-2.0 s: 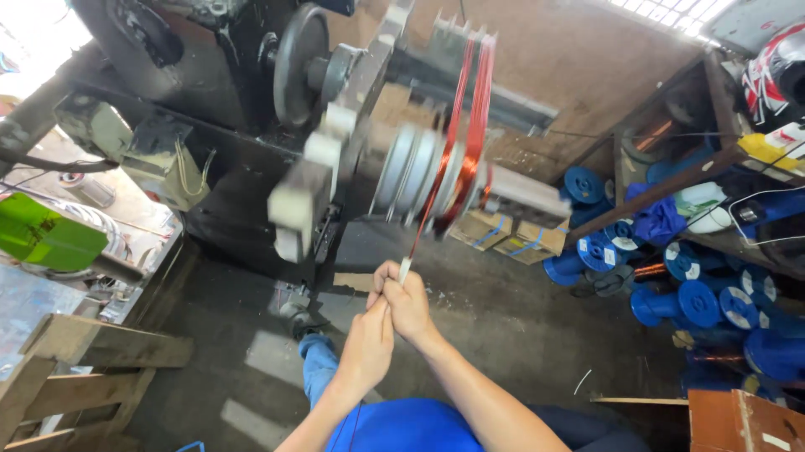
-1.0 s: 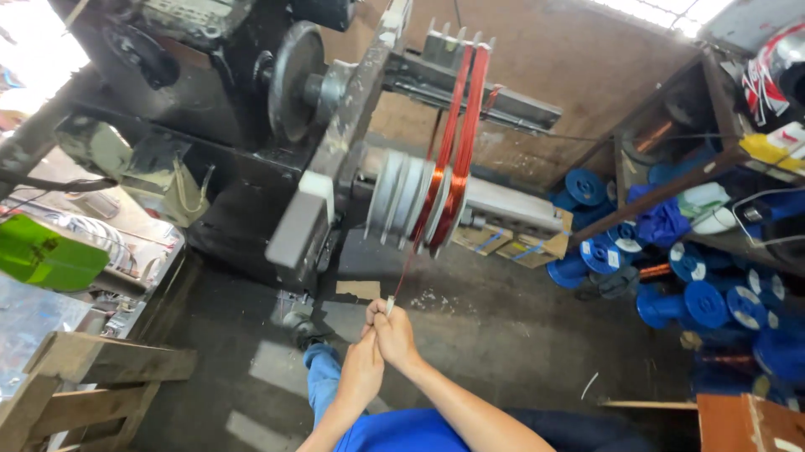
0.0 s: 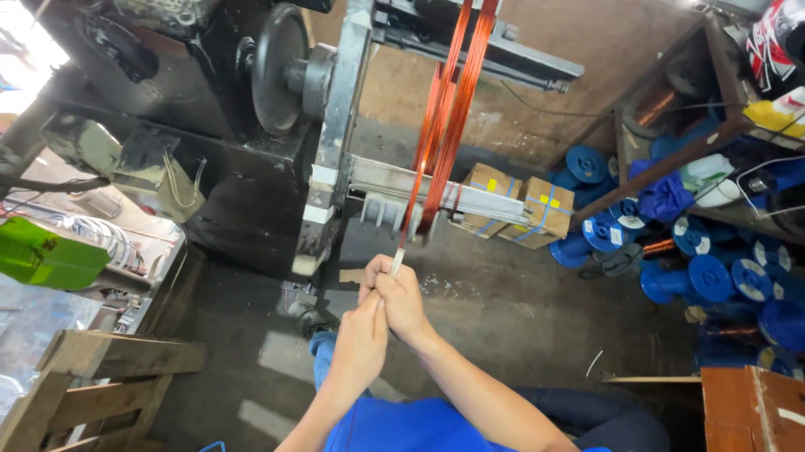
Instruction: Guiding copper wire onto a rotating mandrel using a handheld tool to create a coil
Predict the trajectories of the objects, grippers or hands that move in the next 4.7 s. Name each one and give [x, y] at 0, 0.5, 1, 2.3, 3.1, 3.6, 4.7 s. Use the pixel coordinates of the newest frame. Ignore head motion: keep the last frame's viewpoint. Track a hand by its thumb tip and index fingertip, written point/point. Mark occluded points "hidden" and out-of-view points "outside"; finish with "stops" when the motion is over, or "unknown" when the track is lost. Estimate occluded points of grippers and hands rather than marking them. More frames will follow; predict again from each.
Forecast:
small white wire guide tube: [398, 261] [413, 236] [396, 269] [363, 375] hidden hidden hidden
copper wire strand: [404, 234] [421, 205] [402, 244] [376, 282] [383, 214] [384, 297] [379, 310]
left hand: [381, 303]/[392, 309] [395, 280]/[408, 281] [381, 309]/[393, 312] [371, 392]/[371, 370] [345, 407]/[338, 395] [328, 431]/[336, 416] [325, 420]/[324, 420]
right hand: [373, 281]/[372, 285] [387, 259]/[387, 263] [375, 291]/[373, 293] [369, 315]/[357, 321] [382, 242]/[366, 239] [361, 331]/[357, 346] [409, 242]/[392, 263]

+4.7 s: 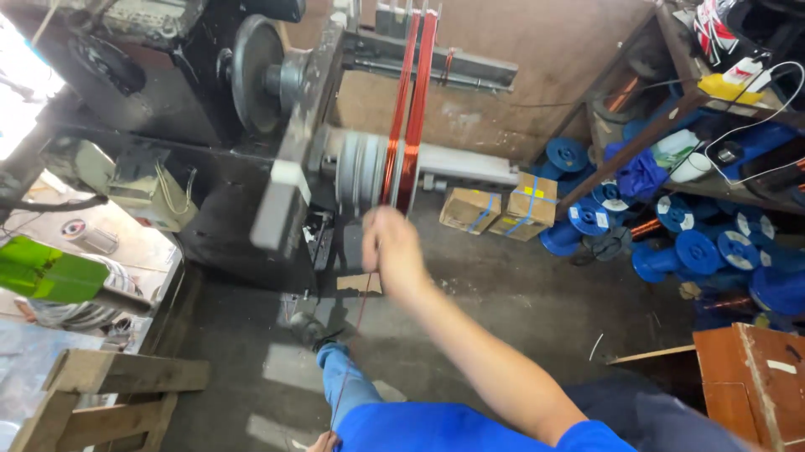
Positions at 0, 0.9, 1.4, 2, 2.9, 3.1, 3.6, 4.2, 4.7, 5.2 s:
copper wire strand: [366, 291] [376, 273] [374, 218] [375, 254] [374, 265] [367, 235] [370, 277] [370, 248] [368, 259] [364, 277]
left hand: [325, 410]/[325, 411] [345, 403]/[348, 389] [362, 256]/[360, 229] [349, 416]/[351, 410] [344, 403]/[351, 389] [349, 276]/[351, 259] [339, 389]/[348, 379] [347, 299]/[354, 283] [326, 410]/[330, 396] [348, 332]/[356, 315]
right hand: [380, 213]/[367, 235] [400, 205]/[365, 205] [336, 358]/[337, 365] [364, 276]/[356, 284] [370, 282]/[360, 300] [340, 342]/[334, 359] [391, 239]/[361, 240] [335, 370]/[328, 369] [365, 277]/[355, 277] [352, 339]/[343, 337]

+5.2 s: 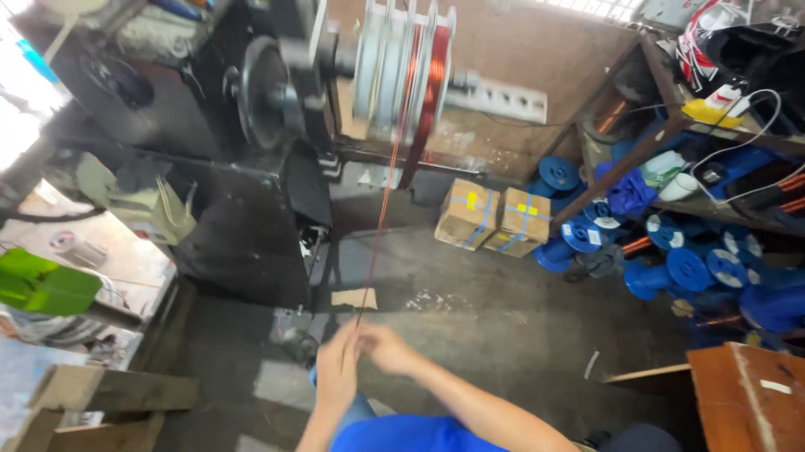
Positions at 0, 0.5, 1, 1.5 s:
left hand: [352, 337]/[361, 320] [326, 373]/[331, 344] [352, 329]/[360, 313] [339, 380]/[343, 362]
right hand: [354, 345]/[345, 343] [365, 301]/[359, 312] [355, 355]/[347, 353] [368, 292]/[360, 296]

